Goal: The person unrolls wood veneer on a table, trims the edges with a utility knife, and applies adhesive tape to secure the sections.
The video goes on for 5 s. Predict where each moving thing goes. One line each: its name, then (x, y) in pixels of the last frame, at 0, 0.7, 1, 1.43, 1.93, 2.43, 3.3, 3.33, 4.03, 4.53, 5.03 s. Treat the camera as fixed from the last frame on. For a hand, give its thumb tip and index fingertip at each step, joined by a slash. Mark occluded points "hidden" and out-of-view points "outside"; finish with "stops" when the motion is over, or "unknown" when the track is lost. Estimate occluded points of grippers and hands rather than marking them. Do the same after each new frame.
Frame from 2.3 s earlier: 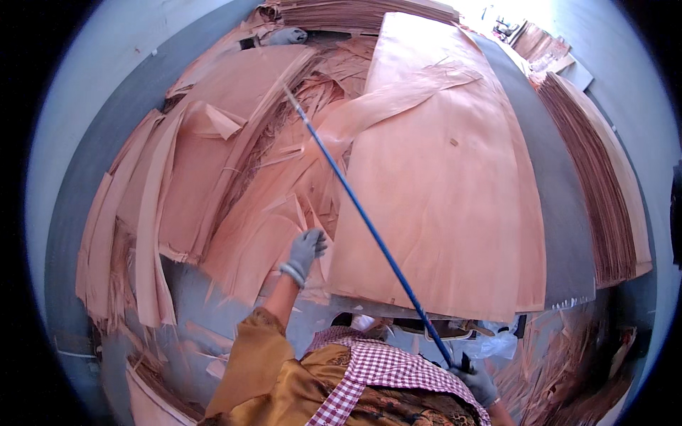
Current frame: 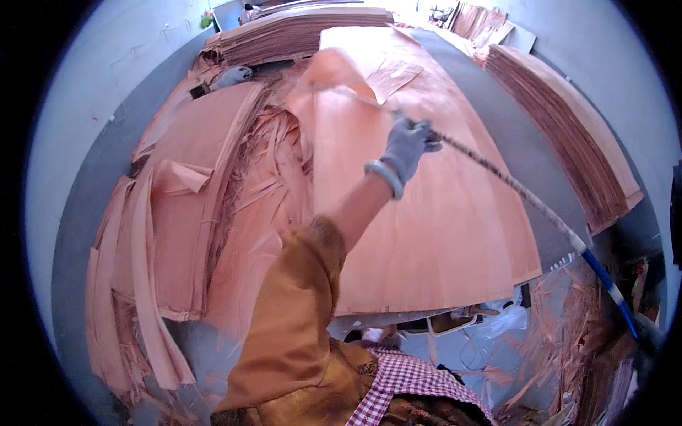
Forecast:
long blue pole with pale tip: (538, 204) (498, 218) (528, 235) (502, 278) (474, 302) (509, 233) (486, 178) (484, 179) (524, 178) (533, 183) (531, 177)
large torn wood veneer sheet: (400, 202) (404, 169) (403, 181) (463, 176) (448, 184) (419, 178) (434, 182) (434, 181) (477, 179) (472, 197) (467, 213)
black utility knife: hidden (534, 333) (537, 362) (500, 384) (517, 351) (534, 305) (516, 221) (514, 233) (544, 268) (548, 250) (506, 283)
left hand: (427, 130)/(419, 123) (303, 281)/(316, 287) (290, 274)/(292, 266) (424, 229)/(409, 202) (451, 264)/(452, 252) (428, 299)/(422, 277) (381, 281)/(371, 272) (379, 280)/(370, 271) (458, 266)/(455, 251) (429, 266)/(420, 248) (428, 267)/(416, 248)

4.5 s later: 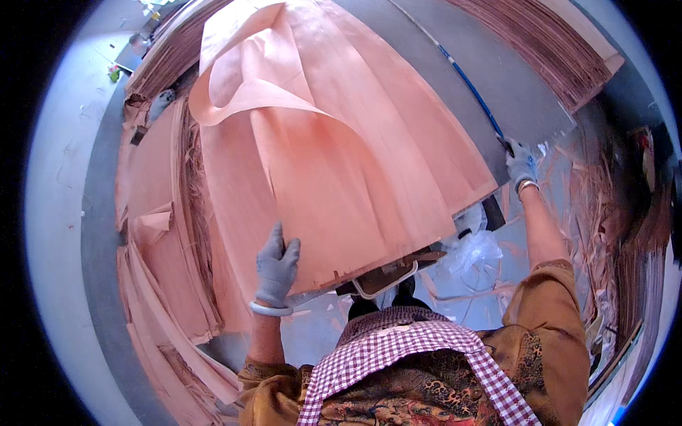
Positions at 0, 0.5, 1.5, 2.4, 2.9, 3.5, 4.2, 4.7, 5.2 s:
large torn wood veneer sheet: (325, 133) (328, 153) (265, 120) (210, 220) (192, 294) (169, 292) (159, 295) (153, 321) (159, 314)
black utility knife: (507, 146) (453, 208) (322, 256) (231, 301) (198, 251) (228, 275) (206, 248) (177, 258) (182, 265)
left hand: (295, 241)/(284, 222) (296, 242)/(283, 223) (288, 239)/(301, 221) (270, 377)/(264, 370) (257, 424)/(249, 412) outside/(221, 425) outside outside outside
right hand: (507, 151)/(506, 143) (448, 219)/(455, 200) (318, 280)/(307, 254) (236, 293)/(225, 298) (196, 249)/(195, 236) (227, 278)/(215, 265) (203, 241)/(202, 239) (172, 246)/(174, 247) (178, 256)/(174, 257)

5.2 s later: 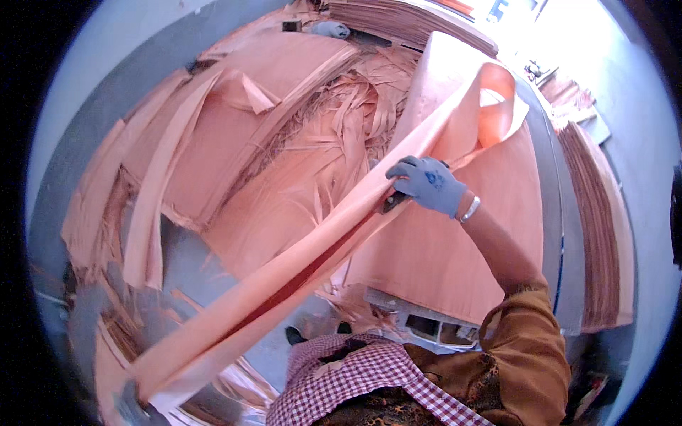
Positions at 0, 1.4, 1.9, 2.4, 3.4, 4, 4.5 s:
large torn wood veneer sheet: (357, 213) (339, 119) (368, 59) (400, 30) (485, 93) (458, 161) (460, 223)
black utility knife: (394, 200) (448, 154) (452, 111) (504, 88) (475, 108) (301, 200) (234, 285)
left hand: (136, 396)/(132, 386) (143, 145)/(141, 145) (151, 81)/(147, 83) (222, 19)/(221, 19) (461, 43)/(465, 42) (417, 111)/(422, 113) (418, 212)/(433, 206)
right hand: (402, 191)/(398, 187) (439, 145)/(436, 154) (441, 106)/(442, 109) (495, 83)/(497, 87) (471, 103)/(467, 109) (305, 185)/(314, 194) (238, 270)/(249, 277)

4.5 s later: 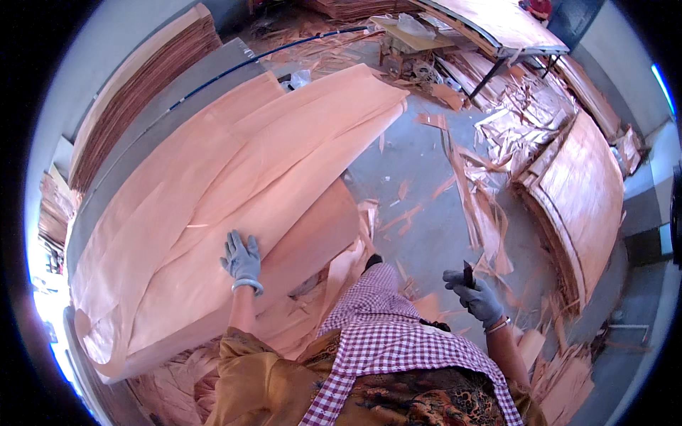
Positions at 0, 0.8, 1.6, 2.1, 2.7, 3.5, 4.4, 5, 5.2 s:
long blue pole with pale tip: (186, 98) (186, 98) (186, 98) (186, 98) (186, 98) (186, 98) (186, 98) (173, 99) (161, 106)
large torn wood veneer sheet: (234, 192) (278, 117) (272, 106) (223, 98) (212, 121) (176, 150) (197, 120) (219, 38) (217, 39)
black utility knife: (468, 276) (411, 86) (349, 82) (280, 62) (246, 72) (170, 146) (265, 58) (271, 54) (275, 48)
left hand: (252, 243)/(234, 236) (301, 226)/(308, 233) (358, 165)/(342, 177) (271, 151)/(260, 162) (357, 156)/(345, 156) (376, 154)/(373, 162) (356, 145)/(353, 157) (303, 95)/(292, 96) (307, 92)/(293, 90)
right hand: (458, 287)/(449, 279) (409, 93)/(400, 95) (357, 86)/(342, 86) (284, 66)/(273, 71) (253, 75)/(251, 80) (175, 154)/(172, 155) (275, 59)/(269, 66) (273, 59)/(276, 59) (278, 53)/(281, 53)

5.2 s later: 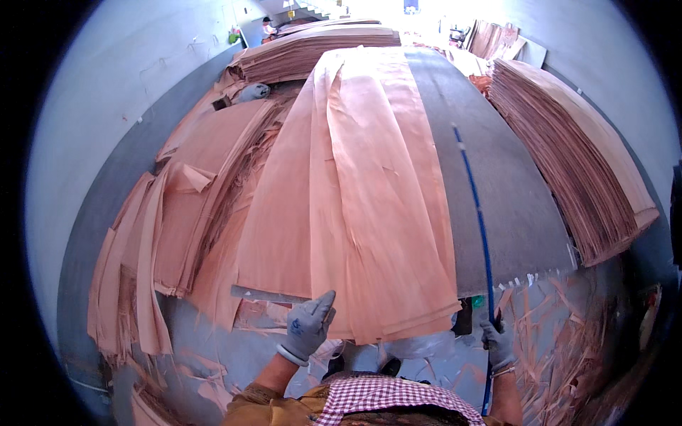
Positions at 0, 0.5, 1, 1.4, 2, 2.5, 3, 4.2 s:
long blue pole with pale tip: (462, 151) (410, 155) (395, 169) (387, 138) (392, 152) (378, 151) (396, 156) (381, 161)
large torn wood veneer sheet: (373, 186) (333, 186) (326, 185) (318, 172) (321, 177) (312, 181) (331, 176) (319, 189)
black utility knife: (498, 319) (474, 286) (442, 315) (429, 254) (439, 285) (427, 278) (434, 291) (435, 315)
left hand: (330, 313)/(331, 295) (263, 318)/(266, 317) (241, 317)/(244, 317) (236, 261)/(239, 262) (245, 292)/(245, 289) (230, 290)/(239, 290) (239, 276)/(251, 276) (255, 282)/(258, 277)
right hand: (485, 322)/(487, 327) (462, 288)/(469, 282) (429, 322)/(439, 312) (416, 264)/(420, 266) (426, 288)/(431, 290) (421, 285)/(424, 284) (418, 293)/(429, 285) (425, 314)/(425, 316)

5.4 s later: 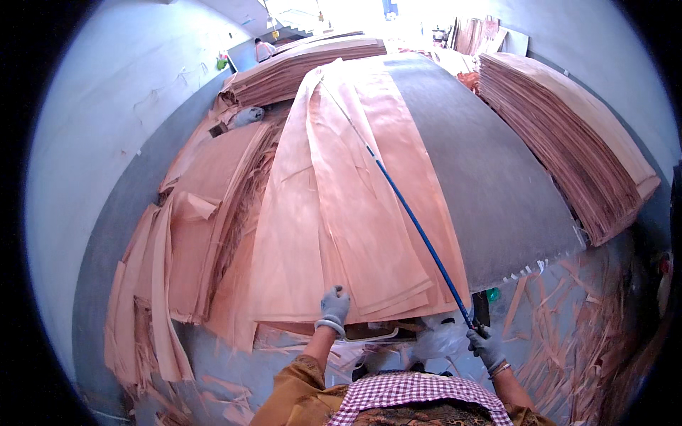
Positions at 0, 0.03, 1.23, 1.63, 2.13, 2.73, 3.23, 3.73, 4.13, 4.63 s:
long blue pole with pale tip: (376, 160) (376, 157) (368, 156) (366, 168) (365, 173) (367, 165) (462, 306) (472, 310) (491, 281) (461, 127)
large torn wood veneer sheet: (341, 186) (341, 187) (343, 198) (339, 202) (333, 214) (336, 204) (356, 189) (383, 187) (390, 183) (377, 190)
black utility knife: (478, 328) (479, 327) (481, 326) (479, 327) (481, 324) (482, 328) (483, 332) (488, 334) (506, 333) (527, 314)
left hand: (354, 297)/(340, 291) (356, 298)/(340, 292) (396, 276)/(395, 263) (370, 283)/(354, 279) (355, 295)/(329, 286) (363, 276)/(354, 261) (470, 231)/(459, 210) (490, 244)/(488, 227) (490, 241)/(479, 218) (435, 287)/(436, 284)
right hand: (470, 332)/(470, 337) (471, 331)/(471, 336) (473, 331)/(471, 335) (470, 331)/(469, 337) (472, 329)/(469, 335) (472, 332)/(472, 338) (473, 335)/(472, 340) (473, 339)/(473, 344) (494, 335)/(496, 338) (517, 315)/(518, 321)

